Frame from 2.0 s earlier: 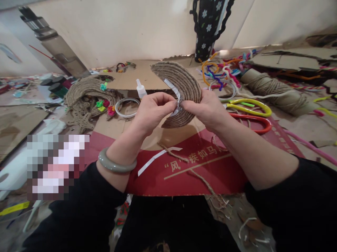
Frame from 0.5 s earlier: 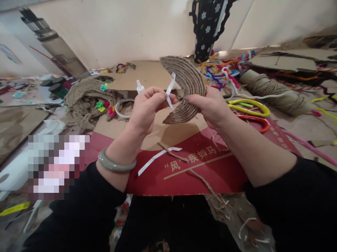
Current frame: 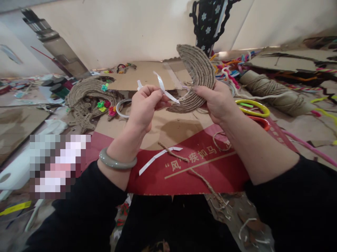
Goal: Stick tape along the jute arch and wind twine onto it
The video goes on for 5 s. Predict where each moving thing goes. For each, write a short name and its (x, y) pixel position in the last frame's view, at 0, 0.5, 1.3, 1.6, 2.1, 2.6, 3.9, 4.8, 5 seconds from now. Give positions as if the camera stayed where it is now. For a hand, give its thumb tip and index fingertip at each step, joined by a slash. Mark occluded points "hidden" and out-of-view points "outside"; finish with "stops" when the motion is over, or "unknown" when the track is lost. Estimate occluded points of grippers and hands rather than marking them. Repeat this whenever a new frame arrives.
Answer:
jute-covered arch: (202, 72) (209, 69) (187, 90) (187, 85) (192, 75) (194, 76) (161, 46) (171, 45) (172, 43)
short crinkled white tape backing strip: (164, 90) (166, 96) (170, 112) stops
frayed jute twine piece: hidden hidden hidden hidden hidden hidden (191, 103) (193, 88) (186, 99)
left hand: (163, 90)/(159, 93) (162, 94)/(160, 93) (157, 77)/(160, 89) (164, 87)/(161, 90) (168, 88)/(164, 94) (170, 89)/(167, 96) (153, 81)/(154, 81) (161, 84)/(161, 84) (161, 82)/(162, 83)
right hand: (190, 89)/(192, 86) (195, 81)/(198, 80) (185, 94)/(188, 96) (190, 87)/(189, 88) (200, 74)/(201, 76) (198, 76)/(200, 76) (199, 105)/(196, 106) (193, 94)/(196, 94) (188, 101)/(190, 104)

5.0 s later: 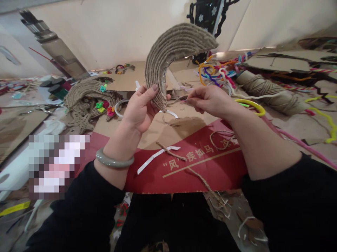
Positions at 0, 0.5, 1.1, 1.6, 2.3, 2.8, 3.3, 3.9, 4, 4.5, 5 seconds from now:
jute-covered arch: (167, 45) (160, 43) (158, 44) (190, 116) (187, 126) stops
frayed jute twine piece: (183, 99) (185, 107) (188, 117) stops
long jute twine strand: hidden (174, 100) (216, 75) (226, 62) (175, 100) (176, 103) (178, 102) stops
left hand: (159, 82)/(159, 84) (155, 79)/(153, 82) (153, 79)/(149, 83) (177, 119)/(176, 114) (176, 99)/(175, 104) (179, 104)/(176, 109) (181, 103)/(178, 108) (181, 107)/(176, 113) (182, 107)/(177, 115) (183, 110)/(178, 115) (187, 108)/(179, 113)
right hand: (186, 101)/(188, 104) (180, 99)/(175, 100) (215, 79)/(214, 83) (219, 72)/(221, 72) (177, 106)/(177, 108) (179, 104)/(180, 112) (181, 103)/(181, 110) (183, 105)/(180, 110) (183, 104)/(181, 108) (183, 101)/(181, 106) (184, 98)/(183, 101)

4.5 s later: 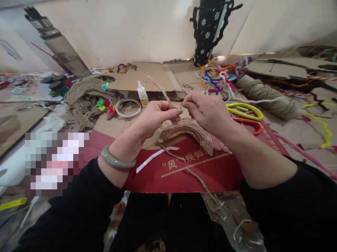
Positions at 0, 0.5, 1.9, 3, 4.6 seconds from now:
long jute twine strand: (179, 107) (180, 105) (179, 107) (172, 92) (179, 116)
left hand: (183, 112)/(179, 116) (188, 110)/(180, 114) (181, 108)/(181, 111) (152, 83)/(153, 87) (162, 84)/(163, 95)
right hand: (184, 103)/(182, 107) (185, 100)/(183, 103) (181, 109)/(181, 111) (196, 99)/(188, 95) unknown

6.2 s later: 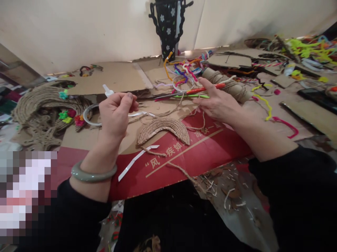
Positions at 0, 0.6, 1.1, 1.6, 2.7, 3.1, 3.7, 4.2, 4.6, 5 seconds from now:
long jute twine strand: (164, 113) (161, 115) (157, 116) (174, 102) (154, 98) (156, 89) (172, 98) (155, 103) (150, 98) (152, 106)
scissors with yellow and red handles: (194, 91) (202, 97) (197, 108) stops
left hand: (135, 90)/(135, 99) (136, 95)/(138, 102) (137, 98)/(140, 103) (152, 105)/(152, 109) (147, 97)/(149, 104) (144, 98)/(147, 103) (166, 111)/(166, 117) (158, 102)/(153, 102) (150, 95)/(148, 101) (151, 96)/(150, 101)
right hand: (203, 105)/(191, 99) (219, 95)/(217, 98) (217, 117)/(220, 122) (212, 100)/(205, 101) (160, 100)/(161, 102) (164, 80)/(170, 84) (177, 55)/(188, 70) (158, 105)/(154, 109) (167, 95)/(161, 86) (153, 107)/(155, 108)

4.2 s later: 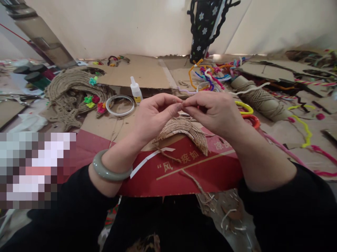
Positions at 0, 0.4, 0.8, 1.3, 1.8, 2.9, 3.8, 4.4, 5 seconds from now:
jute-covered arch: (184, 126) (184, 126) (184, 126) (184, 126) (184, 126) (181, 127) (171, 148) (172, 147) (169, 145)
long white tape backing strip: (148, 157) (148, 157) (148, 157) (135, 163) (148, 187) hidden hidden hidden hidden
short jute twine scrap: (166, 155) (166, 155) (166, 155) (162, 172) (158, 188) hidden hidden hidden hidden
thick jute twine scrap: (196, 181) (196, 181) (196, 181) (192, 179) (191, 228) hidden hidden hidden hidden
long jute twine strand: (183, 104) (178, 99) (178, 107) (209, 87) (205, 87) (184, 118) (205, 133) (200, 131) (233, 143)
left hand: (189, 104)/(181, 103) (180, 95)/(175, 101) (180, 96)/(177, 101) (186, 181)/(180, 158) (177, 230)/(194, 233) (160, 140)/(161, 128) (143, 171)/(144, 162) (147, 171)/(153, 156) (146, 167)/(152, 144)
right hand: (185, 107)/(179, 110) (195, 98)/(190, 87) (179, 108)/(180, 110) (206, 80)/(213, 80) (202, 84)/(207, 85) (187, 121)/(185, 123) (195, 166)/(190, 148) (194, 167)/(184, 149) (192, 158)/(183, 144)

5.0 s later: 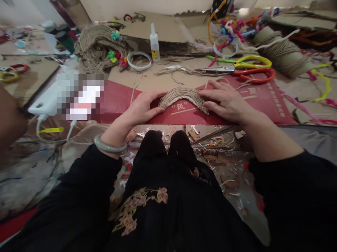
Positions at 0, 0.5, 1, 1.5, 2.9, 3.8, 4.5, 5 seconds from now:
jute-covered arch: (183, 94) (183, 94) (186, 93) (178, 90) (173, 95) stops
long jute twine strand: (243, 85) (243, 85) (204, 82) (180, 92) (174, 103) stops
left hand: (163, 109)/(168, 93) (164, 108)/(168, 96) (164, 105)/(168, 98) (168, 101)/(170, 100) (165, 107)/(170, 108) (172, 110)/(171, 109) stops
right hand: (202, 104)/(195, 95) (203, 102)/(196, 94) (206, 76)/(204, 64) (183, 87)/(181, 92) (176, 98)/(179, 102) stops

